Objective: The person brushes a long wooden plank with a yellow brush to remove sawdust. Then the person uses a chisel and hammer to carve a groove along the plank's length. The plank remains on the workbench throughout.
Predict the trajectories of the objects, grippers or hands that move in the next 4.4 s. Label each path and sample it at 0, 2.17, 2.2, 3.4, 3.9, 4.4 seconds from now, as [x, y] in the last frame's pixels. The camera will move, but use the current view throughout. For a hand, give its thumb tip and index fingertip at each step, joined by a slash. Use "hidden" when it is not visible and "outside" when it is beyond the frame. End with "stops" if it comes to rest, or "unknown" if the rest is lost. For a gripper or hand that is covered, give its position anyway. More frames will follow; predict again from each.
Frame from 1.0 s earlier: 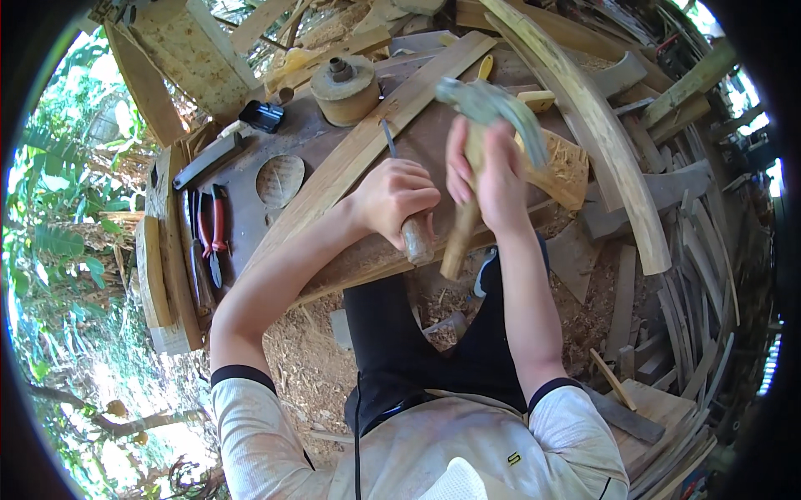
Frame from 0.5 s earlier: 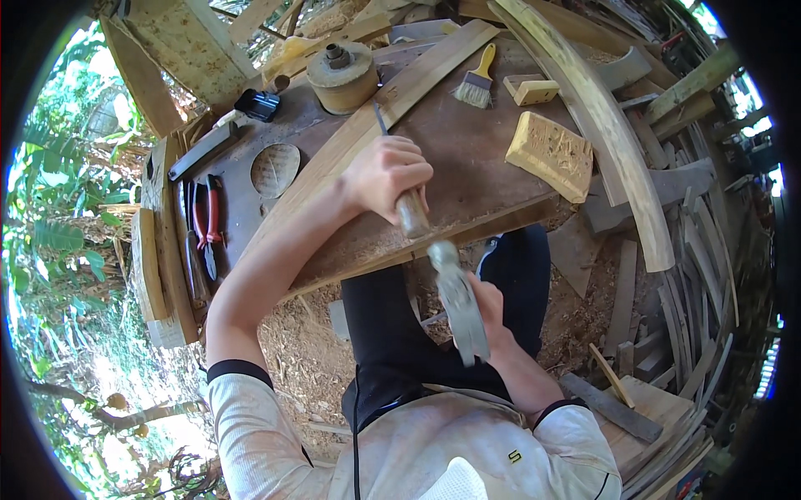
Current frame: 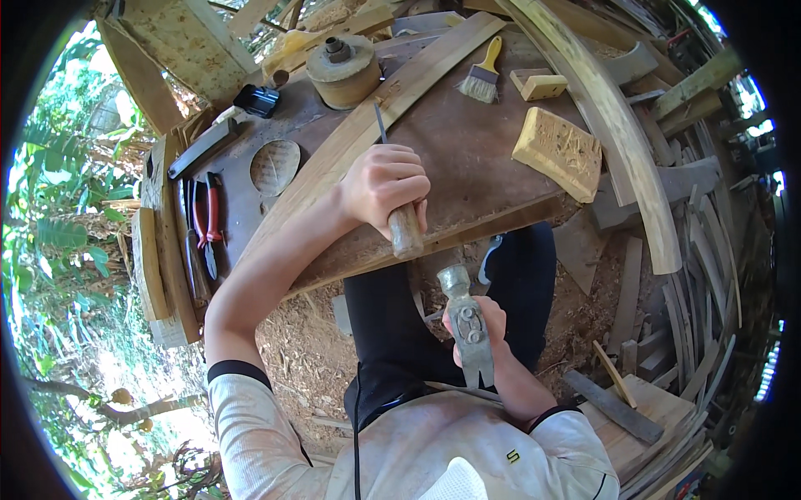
claw hammer with wooden handle: [468, 325] [473, 315] [473, 315] [454, 316] [483, 341] [467, 332]
chisel with wooden handle: [402, 219] [417, 228] [418, 229] [419, 206] [417, 228] [419, 227]
left hand: [429, 219]/[406, 197] [441, 226]/[420, 200] [441, 228]/[420, 203] [426, 216]/[418, 191] [434, 231]/[420, 203] [439, 228]/[422, 203]
right hand: [437, 334]/[445, 305] [440, 326]/[442, 310] [440, 328]/[442, 313] [430, 319]/[437, 315] [443, 343]/[449, 332] [443, 334]/[450, 324]

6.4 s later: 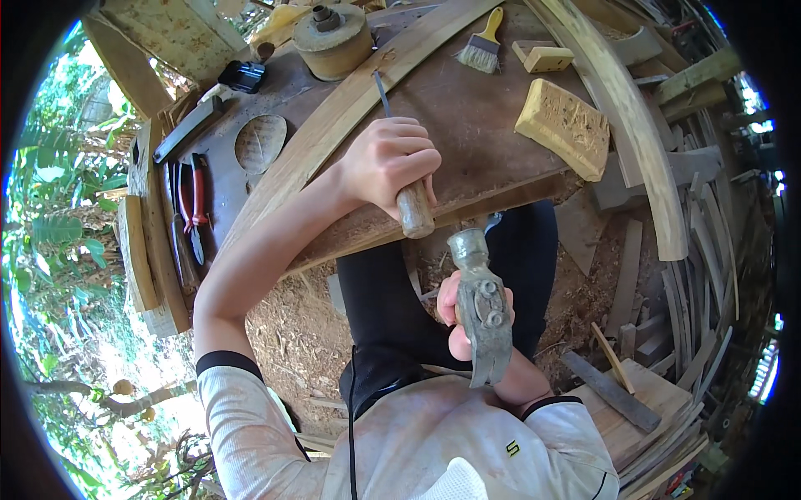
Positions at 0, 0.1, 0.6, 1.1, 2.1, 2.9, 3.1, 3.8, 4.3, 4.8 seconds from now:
claw hammer with wooden handle: [483, 306] [480, 314] [447, 291] [457, 315] [469, 272] [498, 279] [498, 278] [458, 303] [475, 314] [493, 353]
chisel with wooden handle: [411, 197] [409, 195] [411, 192] [418, 192] [434, 191] [435, 194] [421, 184] [411, 174] [403, 184] [410, 190]
left hand: [435, 205]/[410, 171] [436, 204]/[410, 171] [437, 200]/[411, 167] [432, 197]/[418, 167] [432, 193]/[434, 174] [424, 195]/[424, 170] [436, 191]/[417, 163] [432, 164]/[411, 156] [433, 187]/[405, 163] [436, 197]/[409, 168]
right hand: [429, 312]/[433, 302] [432, 321]/[436, 312] [421, 322]/[426, 301] [425, 310]/[436, 305] [446, 299]/[436, 279] [494, 297]/[468, 280] [493, 296]/[468, 279] [426, 296]/[431, 289] [437, 329]/[440, 308] [439, 338]/[444, 321]

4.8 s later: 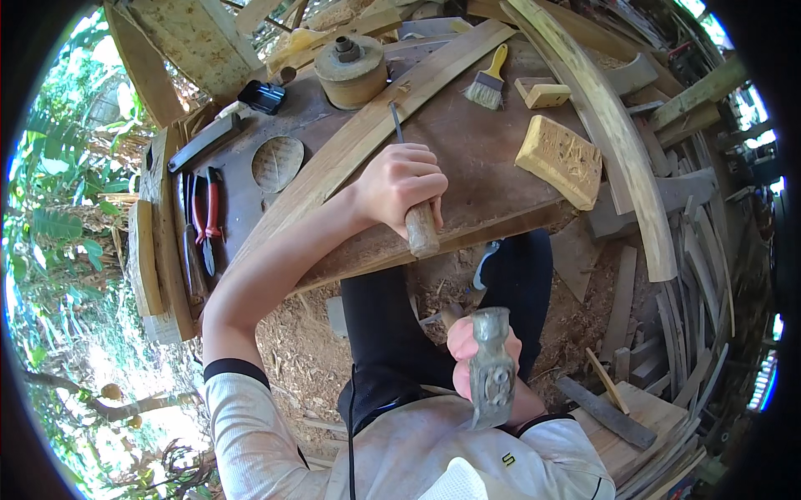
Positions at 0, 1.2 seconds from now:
claw hammer with wooden handle: [492, 369] [474, 333]
right hand: [441, 355]/[446, 339] [438, 316]/[443, 307]

